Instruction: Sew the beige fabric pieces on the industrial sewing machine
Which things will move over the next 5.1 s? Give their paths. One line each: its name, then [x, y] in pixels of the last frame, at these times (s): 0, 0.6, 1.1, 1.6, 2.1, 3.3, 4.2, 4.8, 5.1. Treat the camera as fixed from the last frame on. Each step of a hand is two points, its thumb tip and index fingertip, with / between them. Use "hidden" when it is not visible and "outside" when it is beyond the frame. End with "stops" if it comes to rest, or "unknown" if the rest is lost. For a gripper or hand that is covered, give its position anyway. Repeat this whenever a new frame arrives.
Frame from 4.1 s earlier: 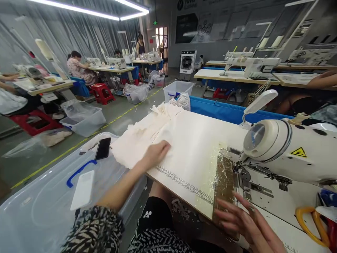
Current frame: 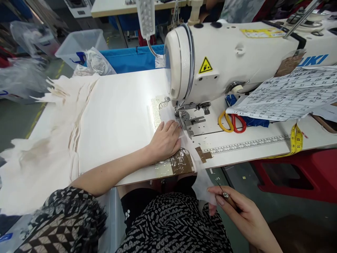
sheer beige fabric piece: [191, 150] [188, 144] [184, 144] [183, 145] [183, 146] [181, 150] [178, 136] stops
wooden-handled awl: [225, 195] [215, 177] [203, 181] [204, 177] [204, 175] [187, 163] [183, 131] stops
left hand: [180, 138]/[181, 129] [177, 135]/[179, 128] [176, 133]/[178, 125] [176, 133]/[179, 125] [177, 137]/[180, 128] [173, 119]/[173, 121] [176, 121]/[173, 122] [171, 121]/[173, 120] [171, 120]/[170, 121]
right hand: [216, 196]/[205, 193] [206, 179]/[198, 174] [195, 179]/[188, 176] [198, 174]/[191, 174] [196, 171]/[190, 171] [187, 167]/[175, 161] [185, 137]/[182, 130] stops

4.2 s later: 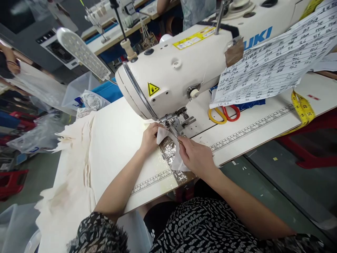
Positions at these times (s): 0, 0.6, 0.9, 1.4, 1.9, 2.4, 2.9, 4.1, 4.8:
sheer beige fabric piece: [174, 145] [173, 145] [173, 145] [174, 146] [190, 163] [192, 162] [189, 161] [180, 156] [174, 154]
wooden-handled awl: [177, 139] [175, 138] [176, 137] [178, 135] [208, 190] [217, 185] [206, 183] [190, 157] [181, 149]
left hand: [167, 131]/[167, 132] [165, 132]/[166, 130] [164, 131]/[163, 132] [165, 131]/[166, 133] [164, 137]/[172, 136] [167, 142]/[174, 134] [164, 141]/[173, 133] [163, 137]/[172, 134] [165, 137]/[171, 133]
right hand: [181, 144]/[177, 138] [179, 143]/[175, 138] [179, 144]/[175, 137] [181, 143]/[177, 136] [205, 193]/[199, 193] [208, 187]/[204, 186] [199, 183]/[191, 183] [191, 160]/[185, 155] [183, 152]/[177, 148]

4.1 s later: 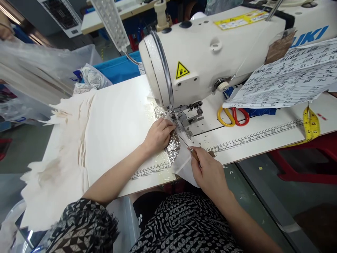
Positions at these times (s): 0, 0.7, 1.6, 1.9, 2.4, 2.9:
sheer beige fabric piece: [183, 150] [176, 147] [175, 137] [171, 134] stops
wooden-handled awl: [193, 153] [185, 143] [191, 138] [183, 134] [182, 132] [180, 132]
left hand: [168, 129]/[177, 127] [170, 129]/[175, 126] [168, 121]/[172, 123] [167, 120]/[170, 123] [168, 120]/[170, 123] [172, 120]/[170, 123]
right hand: [194, 156]/[188, 150] [187, 146]/[181, 142] [189, 140]/[190, 134] [183, 138]/[181, 132] stops

